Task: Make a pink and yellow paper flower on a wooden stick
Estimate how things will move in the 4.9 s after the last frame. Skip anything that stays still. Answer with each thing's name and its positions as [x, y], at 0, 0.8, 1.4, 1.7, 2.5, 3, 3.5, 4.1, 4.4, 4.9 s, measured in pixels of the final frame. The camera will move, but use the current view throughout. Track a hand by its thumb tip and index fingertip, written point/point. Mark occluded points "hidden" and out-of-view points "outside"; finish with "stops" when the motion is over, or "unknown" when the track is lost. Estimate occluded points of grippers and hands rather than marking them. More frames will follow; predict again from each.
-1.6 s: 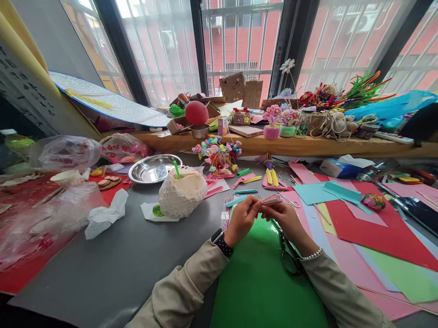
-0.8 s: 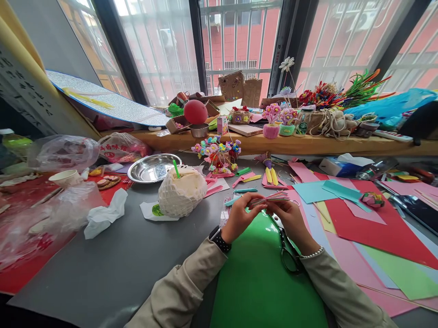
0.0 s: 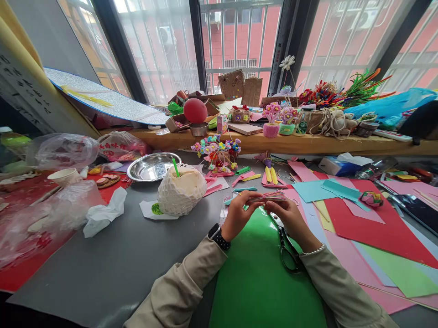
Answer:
pleated pink paper piece: [267, 199] [261, 198] [260, 196] [260, 195] [259, 197] [259, 198] [257, 197] [255, 201] [257, 205] [257, 206]
left hand: [262, 202]/[263, 197] [259, 197]/[253, 188] [262, 202]/[257, 190] [262, 202]/[257, 192] [262, 205]/[259, 191] [262, 204]/[258, 192] [262, 202]/[256, 195] [260, 208]/[258, 190] [259, 215]/[261, 206] [258, 214]/[256, 210]
right hand: [267, 202]/[264, 200] [268, 200]/[268, 196] [267, 203]/[264, 198] [267, 201]/[265, 199] [265, 205]/[262, 203] [265, 204]/[261, 203] [263, 205]/[260, 206] [263, 206]/[261, 205] [261, 209]/[259, 209] [260, 210]/[258, 210]

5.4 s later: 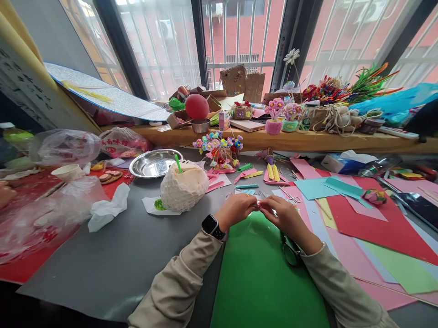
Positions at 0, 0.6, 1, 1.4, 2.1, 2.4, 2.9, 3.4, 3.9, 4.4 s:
pleated pink paper piece: [259, 203] [260, 203] [270, 221] [269, 221] [271, 212] [273, 218] [259, 189] [259, 187] [254, 184] [260, 188]
left hand: [258, 208]/[256, 209] [260, 214]/[258, 213] [260, 224]/[267, 222] [257, 223]/[261, 223] [264, 214]/[262, 216] [265, 219]/[261, 220] [257, 194]/[255, 200] [257, 191]/[255, 196] [252, 188]/[254, 192] [259, 191]/[257, 196]
right hand: [262, 208]/[258, 207] [260, 210]/[261, 211] [262, 224]/[258, 217] [260, 219]/[263, 221] [269, 200]/[269, 208] [263, 208]/[265, 214] [264, 190]/[265, 201] [263, 193]/[265, 202] [261, 195]/[263, 201] [260, 199]/[259, 200]

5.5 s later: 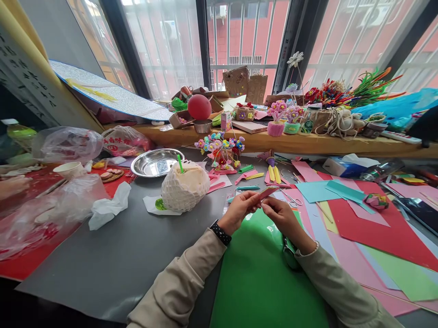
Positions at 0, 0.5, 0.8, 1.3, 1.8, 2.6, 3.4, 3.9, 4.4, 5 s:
pleated pink paper piece: [263, 195] [265, 194] [270, 199] [279, 221] [267, 210] [262, 199] [266, 199] [267, 198] [270, 198] [274, 201]
left hand: [262, 195]/[262, 200] [260, 194]/[261, 200] [263, 200]/[262, 207] [275, 224]/[276, 214] [268, 215]/[269, 214] [263, 204]/[263, 204] [265, 202]/[263, 201] [264, 202]/[265, 202] [265, 200]/[265, 205] [269, 202]/[266, 212]
right hand: [262, 206]/[262, 212] [261, 206]/[261, 212] [264, 208]/[264, 214] [271, 212]/[273, 219] [265, 204]/[268, 207] [266, 207]/[259, 208] [267, 201]/[278, 203] [266, 203]/[270, 201] [266, 202]/[269, 201] [268, 207]/[265, 201]

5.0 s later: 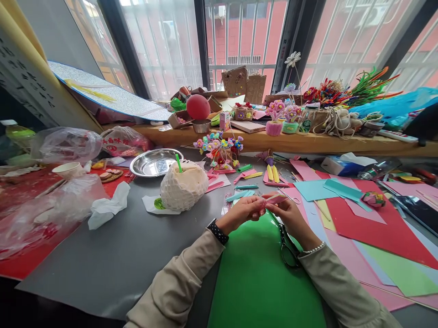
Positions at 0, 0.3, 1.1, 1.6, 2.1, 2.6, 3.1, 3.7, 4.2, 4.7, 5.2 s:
pleated pink paper piece: [272, 200] [273, 201] [273, 203] [266, 199] [261, 197] [260, 203] [261, 201] stops
left hand: [267, 200]/[264, 210] [268, 200]/[266, 210] [269, 205]/[271, 210] [265, 202]/[268, 202] [261, 201]/[264, 204] [263, 204]/[262, 209] [265, 202]/[263, 202] stops

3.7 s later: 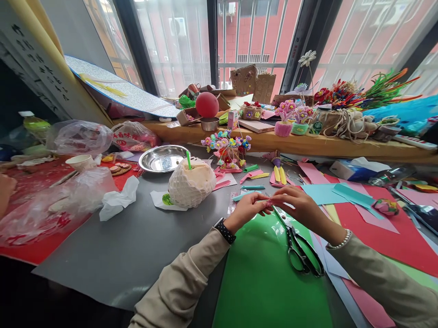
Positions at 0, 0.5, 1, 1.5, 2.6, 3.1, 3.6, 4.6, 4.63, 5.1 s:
pleated pink paper piece: [270, 200] [269, 200] [273, 203] [271, 201] [265, 210] [265, 207] [262, 196] [263, 189] stops
left hand: [274, 203]/[272, 202] [272, 201]/[272, 200] [270, 201]/[271, 201] [272, 202]/[273, 202] [270, 221]/[273, 224] [264, 213]/[272, 215] [260, 201]/[267, 197] [258, 197]/[262, 189] stops
right hand: [275, 204]/[270, 201] [274, 202]/[268, 201] [272, 204]/[268, 200] [273, 203]/[271, 204] [272, 217]/[265, 216] [273, 212]/[272, 213] [269, 199]/[267, 203] [267, 193]/[263, 199] [266, 194]/[263, 197] [266, 197]/[262, 198]

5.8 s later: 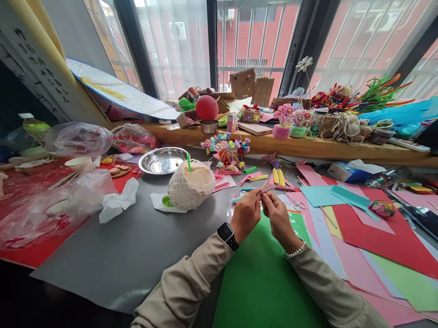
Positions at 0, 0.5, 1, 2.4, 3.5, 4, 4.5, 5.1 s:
pleated pink paper piece: [266, 188] [271, 187] [268, 198] [269, 200] [272, 191] stops
left hand: [259, 199]/[262, 190] [269, 202]/[270, 196] [270, 203]/[267, 198] [272, 207]/[268, 201] [276, 206]/[272, 204] [273, 206]/[268, 201] [275, 205]/[274, 203] [273, 205]/[276, 208]
right hand: [263, 195]/[261, 199] [270, 196]/[269, 200] [269, 198]/[266, 203] [273, 201]/[271, 206] [274, 204]/[271, 207] [271, 200]/[270, 207] [275, 199]/[277, 208] [273, 200]/[278, 211]

